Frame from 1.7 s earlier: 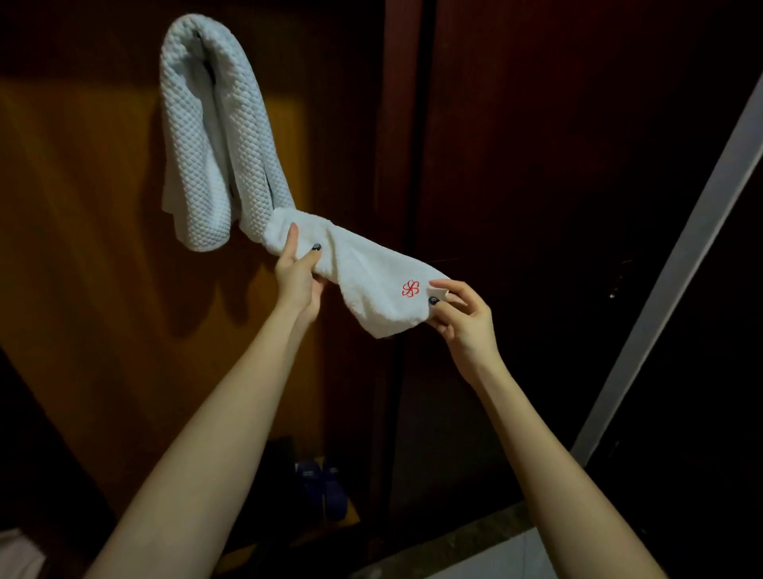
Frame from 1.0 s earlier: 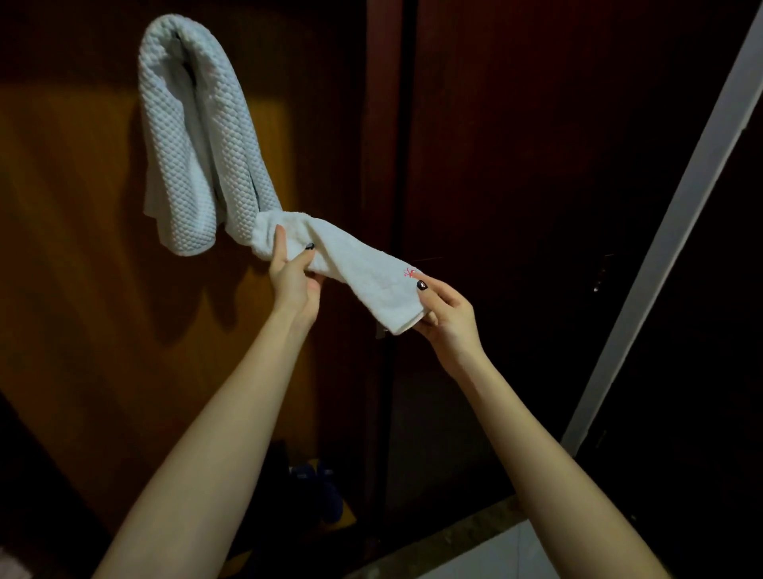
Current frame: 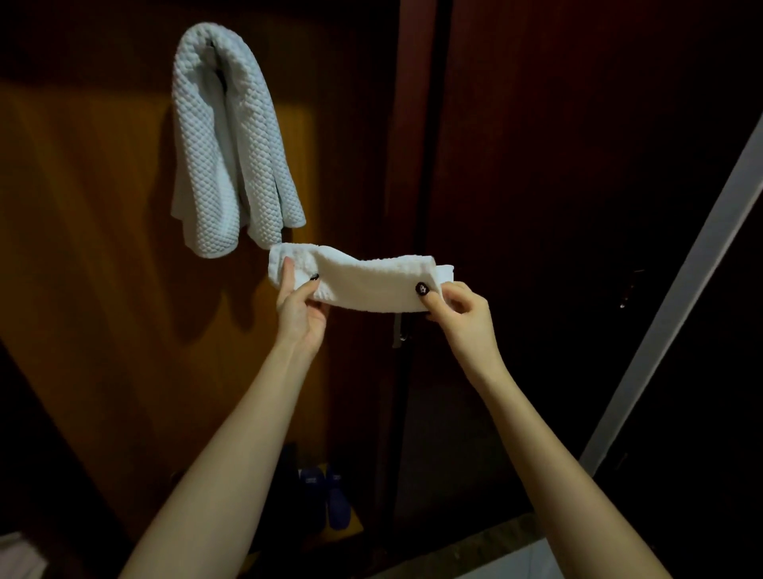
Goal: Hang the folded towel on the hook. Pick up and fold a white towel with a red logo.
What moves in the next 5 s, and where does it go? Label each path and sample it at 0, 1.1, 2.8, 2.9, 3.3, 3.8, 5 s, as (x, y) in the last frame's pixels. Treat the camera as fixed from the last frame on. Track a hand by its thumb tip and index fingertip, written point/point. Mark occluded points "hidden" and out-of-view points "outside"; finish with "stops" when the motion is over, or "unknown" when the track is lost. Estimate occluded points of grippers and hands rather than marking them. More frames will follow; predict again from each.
small white towel with red flower logo: (361, 284) (351, 272) hidden (205, 21) (200, 14) (207, 25) hidden
left hand: (322, 284)/(290, 259) (263, 267)/(247, 237) unknown
right hand: (420, 290)/(425, 314) (455, 246)/(458, 230) unknown

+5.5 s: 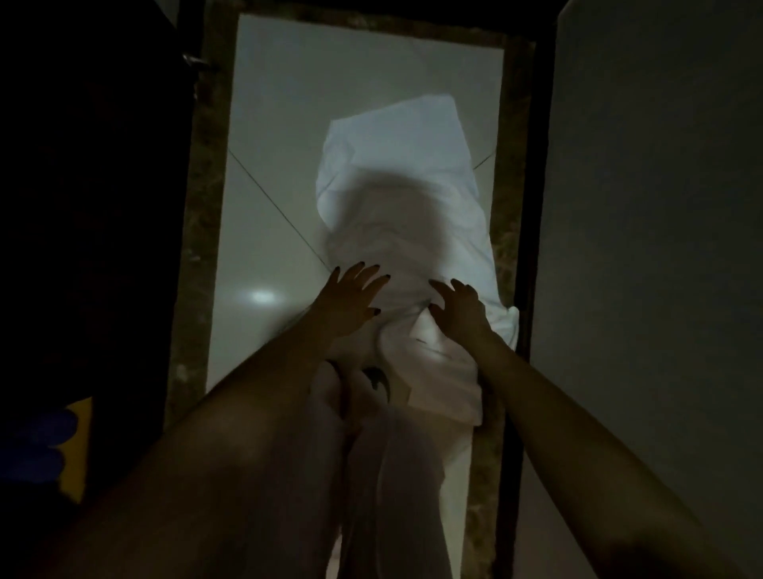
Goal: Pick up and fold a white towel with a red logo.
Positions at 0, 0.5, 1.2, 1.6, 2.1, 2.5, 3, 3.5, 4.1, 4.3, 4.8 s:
white waffle towel with embossed emblem: (403, 209) (403, 209) (406, 209) (364, 209) (180, 265) hidden hidden hidden hidden hidden hidden
left hand: (378, 308)/(385, 272) (352, 329)/(361, 305) (358, 303)/(362, 296) (296, 252)/(293, 247) unknown
right hand: (427, 303)/(432, 278) (407, 317)/(409, 306) (399, 309)/(401, 302) (375, 249)/(379, 242) unknown

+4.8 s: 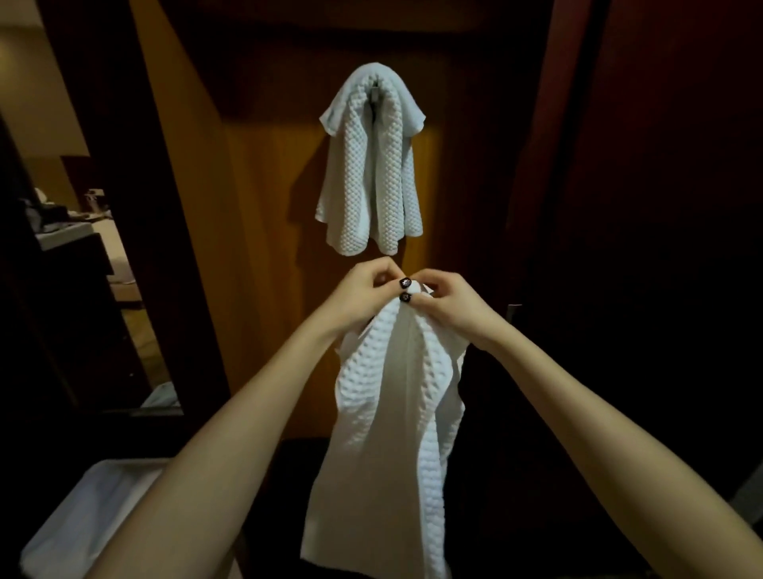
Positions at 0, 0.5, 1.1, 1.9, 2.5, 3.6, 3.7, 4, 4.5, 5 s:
white waffle towel with embossed emblem: (387, 430) (423, 434) (418, 429) (429, 446) (389, 426) (415, 446) (414, 446) (399, 437) (398, 431) (397, 423)
left hand: (410, 282)/(406, 287) (387, 308)/(388, 296) (403, 288)/(404, 278) (400, 292)/(412, 292) (375, 256)/(376, 245) (345, 303)/(345, 297) (356, 309)/(354, 303) (381, 291)/(377, 286) (388, 286)/(387, 277) (390, 290)/(380, 263)
right hand: (401, 294)/(400, 293) (450, 275)/(452, 279) (429, 302)/(446, 311) (433, 287)/(443, 302) (448, 296)/(467, 318) (480, 303)/(473, 297) (472, 319)/(452, 297) (432, 335)/(429, 319) (388, 296)/(400, 297) (387, 276)/(401, 276)

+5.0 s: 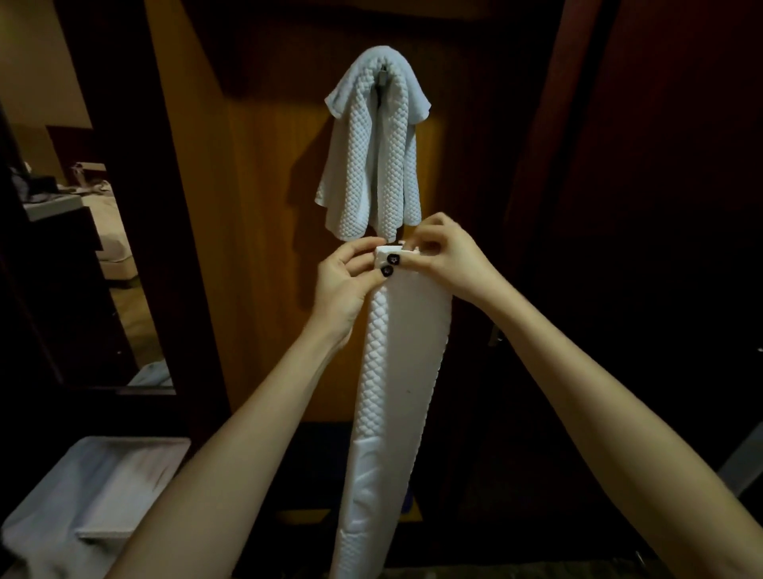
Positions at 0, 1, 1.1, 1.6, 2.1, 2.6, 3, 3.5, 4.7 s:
white waffle towel with embossed emblem: (393, 400) (430, 369) (440, 366) (425, 340) (427, 356) (462, 348) (482, 343) (492, 359) (448, 318)
left hand: (391, 271)/(384, 244) (411, 267)/(414, 238) (415, 266)/(426, 255) (430, 186)/(441, 173) (384, 215)/(385, 196) (433, 292)/(428, 273) (460, 285)/(469, 286) (456, 287)/(467, 275) (423, 337)/(437, 304)
right hand: (390, 257)/(403, 258) (445, 205)/(461, 193) (459, 204)/(479, 176) (454, 304)/(449, 256) (436, 232)/(436, 204) (498, 211)/(499, 189) (522, 209)/(521, 183) (528, 214)/(531, 192) (557, 158)/(561, 148)

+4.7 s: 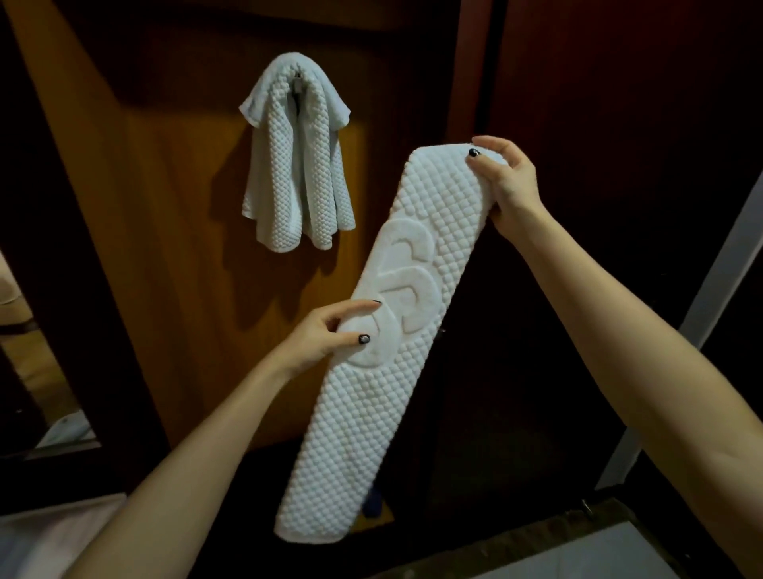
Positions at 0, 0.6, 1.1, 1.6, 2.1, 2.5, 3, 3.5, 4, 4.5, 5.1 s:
white waffle towel with embossed emblem: (391, 316) (311, 241) (288, 145) (267, 21) (278, 64) (287, 75) (291, 64) (285, 64) (289, 57) (358, 158) (368, 158)
left hand: (369, 338)/(379, 304) (280, 254)/(293, 209) (232, 161)/(247, 137) (213, 23)/(218, 4) (216, 48)/(226, 45) (223, 70)/(227, 66) (246, 106)/(245, 89) (243, 84)/(254, 67) (254, 70)/(263, 59) (241, 156)/(241, 142) (254, 189)/(252, 176)
right hand: (469, 156)/(472, 147) (408, 127)/(415, 81) (395, 62)/(402, 28) (377, 22)/(388, 13) (366, 66)/(372, 64) (354, 71)/(359, 77) (346, 103)/(344, 99) (316, 69)/(304, 55) (339, 77)/(324, 60) (347, 170)/(338, 150) (356, 187)/(350, 162)

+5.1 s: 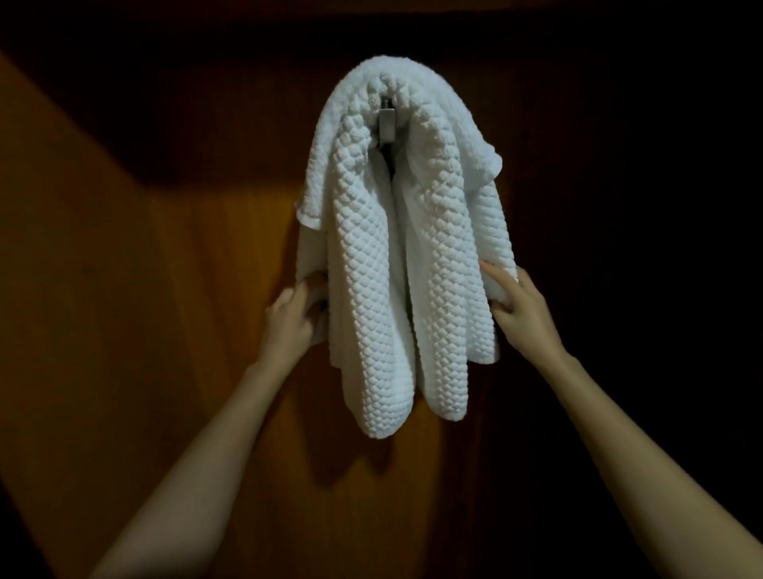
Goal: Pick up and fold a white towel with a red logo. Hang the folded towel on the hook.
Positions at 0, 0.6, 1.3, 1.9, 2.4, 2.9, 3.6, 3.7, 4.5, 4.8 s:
white waffle towel with embossed emblem: (496, 233) (467, 265) stops
left hand: (314, 307)/(314, 284) (306, 336)/(297, 295) outside unknown
right hand: (490, 302)/(480, 260) (477, 319)/(480, 282) outside unknown

